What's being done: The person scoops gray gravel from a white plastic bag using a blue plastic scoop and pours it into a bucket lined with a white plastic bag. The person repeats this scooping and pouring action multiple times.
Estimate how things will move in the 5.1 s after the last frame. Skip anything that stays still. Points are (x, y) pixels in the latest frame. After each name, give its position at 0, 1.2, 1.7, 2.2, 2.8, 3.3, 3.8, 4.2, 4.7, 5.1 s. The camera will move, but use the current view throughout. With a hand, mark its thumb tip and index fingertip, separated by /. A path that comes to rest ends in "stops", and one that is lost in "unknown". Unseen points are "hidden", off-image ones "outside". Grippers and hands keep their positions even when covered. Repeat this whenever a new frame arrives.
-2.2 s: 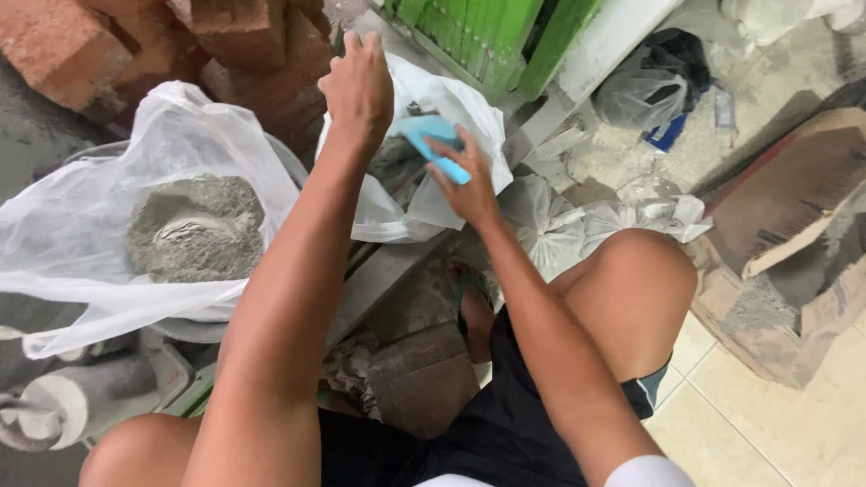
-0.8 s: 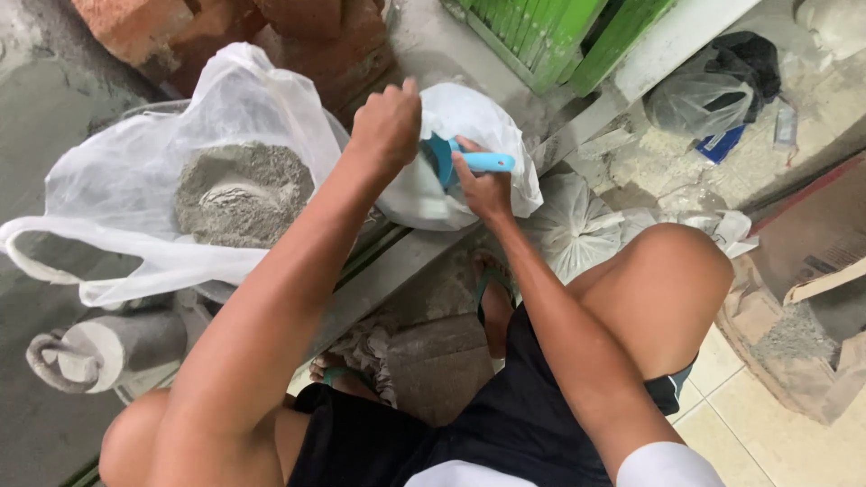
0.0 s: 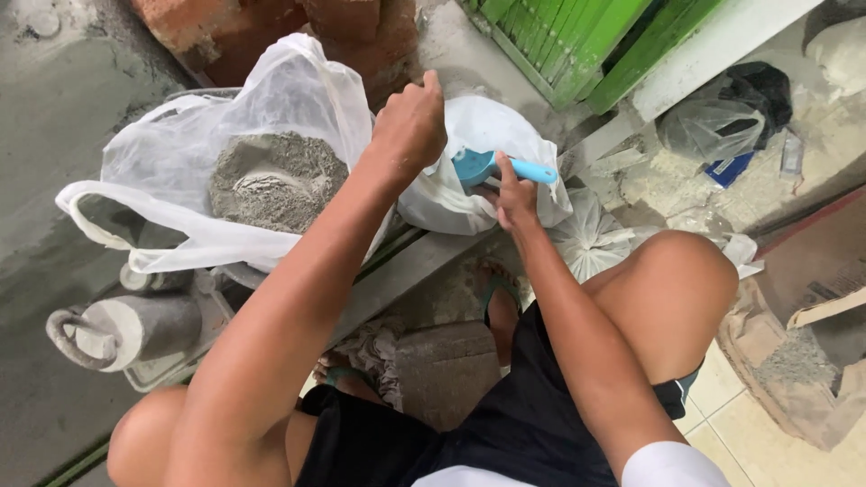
blue plastic scoop: (482, 166) (580, 135) (464, 102) (306, 168) (254, 188) (256, 156) (267, 200) (248, 178) (314, 95) (538, 54)
small white plastic bag: (474, 156) (432, 211) (432, 211) (432, 211) (432, 211) (432, 211) (432, 211) (432, 211) (432, 211) (459, 182)
large translucent white plastic bag: (257, 176) (257, 176) (257, 176) (256, 190) (291, 171) (274, 173) (263, 173) stops
left hand: (417, 119)/(428, 100) (271, 122)/(284, 93) (81, 176)/(63, 152) (70, 211)/(110, 241) (213, 137)/(172, 82) (161, 228)/(148, 199) (76, 177)/(85, 126) (47, 152)/(53, 115) outside/(8, 140) (486, 206)/(479, 194)
right hand: (498, 153)/(491, 160) (652, 153)/(636, 148) (567, 115)/(541, 106) (335, 150)/(343, 103) (263, 203)/(242, 135) (288, 192)/(248, 136) (322, 229)/(265, 209) (295, 212)/(247, 188) (371, 102)/(374, 25) (605, 69)/(616, 30)

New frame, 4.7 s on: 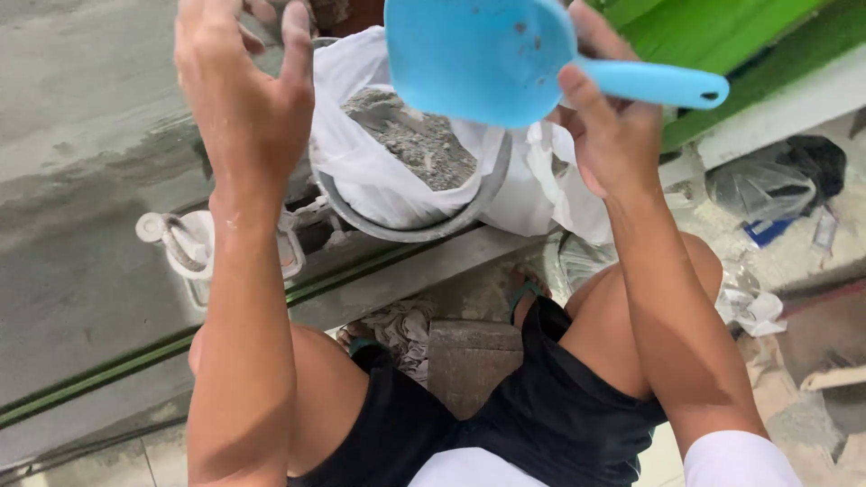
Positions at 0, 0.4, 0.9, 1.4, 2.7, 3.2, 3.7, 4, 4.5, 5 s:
blue plastic scoop: (507, 61) (683, 75) (625, 186) (611, 139) (576, 151) (567, 175) (582, 172) (596, 169) (592, 175) (574, 169)
small white plastic bag: (548, 187) (600, 173) (554, 169) (554, 164) (573, 154) (548, 161) (552, 158) (560, 155) (559, 154) (567, 155)
left hand: (292, 5)/(278, 34) (621, 194)/(615, 183) (524, 221)/(530, 208) (539, 196)/(542, 198) (596, 220)/(568, 209) (539, 183)/(494, 188) (544, 192)/(542, 176) (559, 177)/(568, 165) (568, 186)/(563, 181) (549, 162)/(546, 175)
right hand: (569, 75)/(579, 13) (752, 97)/(758, 69) (646, 188)/(654, 165) (604, 149)/(640, 116) (567, 160)/(572, 142) (549, 172)/(550, 176) (560, 165)/(555, 166) (566, 166)/(565, 164) (569, 161)/(567, 173) (591, 158)/(587, 156)

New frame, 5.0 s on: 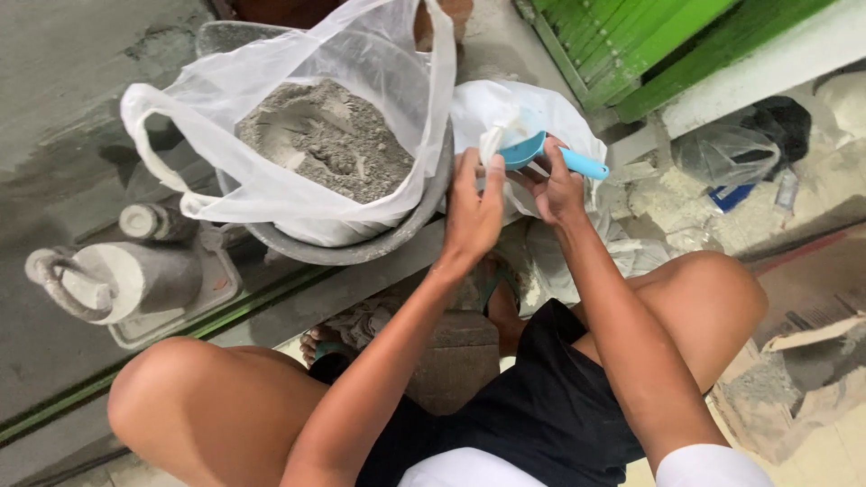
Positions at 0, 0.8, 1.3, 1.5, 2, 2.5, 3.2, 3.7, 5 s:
blue plastic scoop: (533, 152) (613, 157) (638, 132) (584, 118) (385, 153) (387, 159) (628, 211) (554, 218) (547, 115)
small white plastic bag: (521, 142) (511, 164) (484, 186) (484, 186) (484, 186) (484, 186) (484, 186) (525, 150) (552, 131)
left hand: (497, 158)/(496, 171) (494, 171)/(475, 154) (520, 241)/(476, 173) (415, 243)/(355, 161) (358, 249)/(343, 207) (385, 284)/(351, 219) (551, 119)/(566, 103) (487, 134)/(483, 143) (497, 146)/(493, 124)
right hand: (550, 140)/(546, 136) (685, 170)/(664, 158) (745, 159)/(703, 135) (711, 145)/(648, 111) (415, 165)/(412, 95) (443, 232)/(432, 176) (674, 248)/(684, 229) (602, 232)/(597, 217) (530, 132)/(532, 106)

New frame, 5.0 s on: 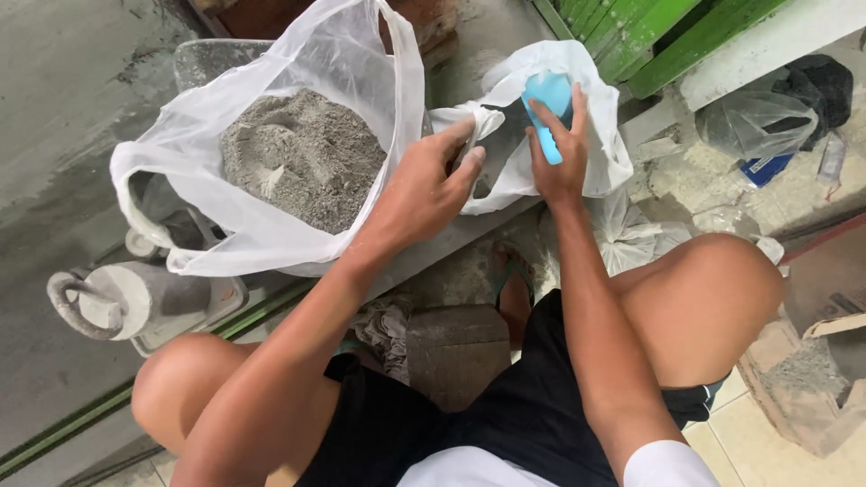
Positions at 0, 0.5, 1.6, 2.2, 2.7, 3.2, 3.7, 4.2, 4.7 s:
blue plastic scoop: (547, 106) (514, 130) (505, 161) (510, 147) (579, 153) (656, 119) (501, 131) (382, 147) (296, 167)
small white plastic bag: (534, 135) (537, 125) (510, 129) (502, 129) (500, 161) (493, 195) (408, 260) stops
large translucent white plastic bag: (291, 156) (291, 156) (291, 156) (291, 156) (291, 156) (291, 156) (291, 156) (294, 163) (271, 162)
left hand: (481, 152)/(479, 126) (481, 157)/(480, 127) (484, 166)/(481, 141) (480, 157)/(468, 127) (480, 152)/(458, 102) (458, 174)/(441, 102) (202, 179)/(98, 131) (134, 191)/(186, 191) (61, 165)/(134, 181)
right hand: (530, 125)/(530, 98) (506, 144)/(501, 124) (513, 151)/(515, 137) (535, 147)/(531, 134) (643, 169)/(629, 153) (768, 166)/(706, 133) (633, 157)/(588, 126) (435, 146)/(437, 80) (343, 179)/(317, 104)

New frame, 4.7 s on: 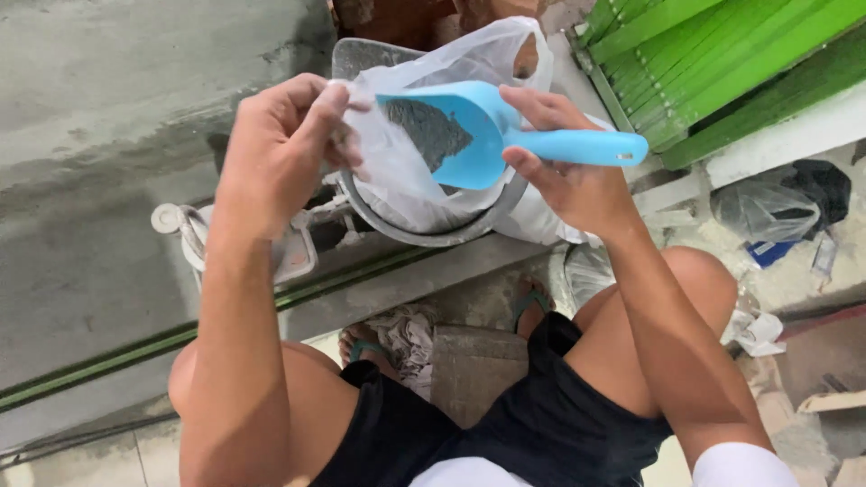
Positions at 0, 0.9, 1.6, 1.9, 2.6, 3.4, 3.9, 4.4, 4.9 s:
blue plastic scoop: (474, 135) (457, 120) (492, 115) (573, 70) (613, 205) (605, 194) (616, 157) (591, 177) (578, 166)
small white plastic bag: (548, 214) (548, 214) (548, 214) (548, 214) (580, 174) (618, 170) (636, 161) (586, 174) (575, 177)
left hand: (343, 88)/(369, 115) (379, 105)/(366, 133) (320, 71)/(326, 101) outside/(354, 30) (601, 162)/(590, 97) (631, 148)/(619, 132) (564, 178)/(564, 145) (570, 155)/(575, 122) (551, 143)/(556, 153)
right hand: (510, 149)/(507, 92) (477, 164)/(462, 126) (514, 151)/(506, 108) (680, 94)/(666, 49) (634, 209)/(646, 189) (623, 193)/(625, 177) (597, 168)/(602, 144) (571, 181)/(606, 152) (567, 167)/(573, 151)

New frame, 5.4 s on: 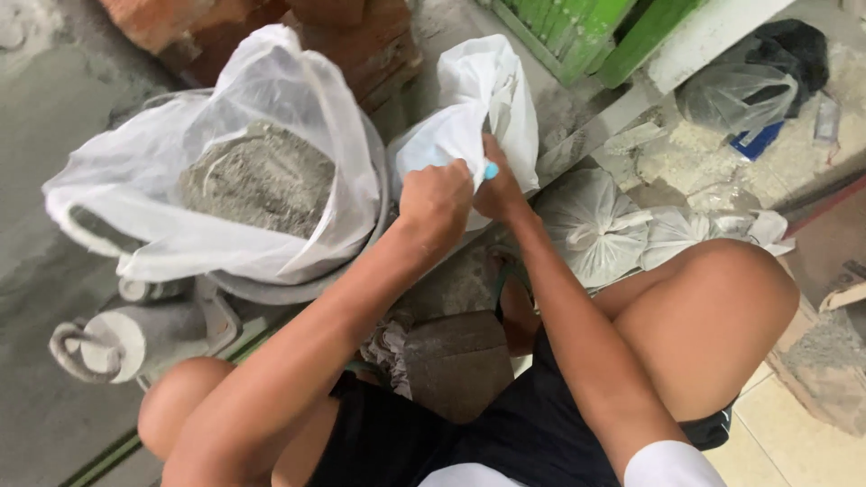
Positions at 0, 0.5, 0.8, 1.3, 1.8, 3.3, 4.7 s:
blue plastic scoop: (489, 169) (482, 164) (493, 159) (473, 149) (477, 134) (337, 119) (232, 197)
small white plastic bag: (467, 129) (462, 124) (457, 123) (438, 124) (433, 129) (409, 229) (409, 229)
large translucent white plastic bag: (244, 176) (244, 176) (244, 176) (244, 176) (244, 176) (245, 192) (250, 209)
left hand: (466, 206)/(451, 188) (451, 178)/(440, 129) (453, 182)/(442, 133) (436, 191)/(429, 126) (426, 190)/(420, 119) (80, 246)/(79, 283) (17, 276)/(46, 230)
right hand: (459, 175)/(467, 137) (450, 164)/(458, 144) (466, 156)/(474, 135) (450, 153)/(465, 135) (488, 126)/(497, 115) (435, 115)/(417, 55) (272, 225)/(226, 183)

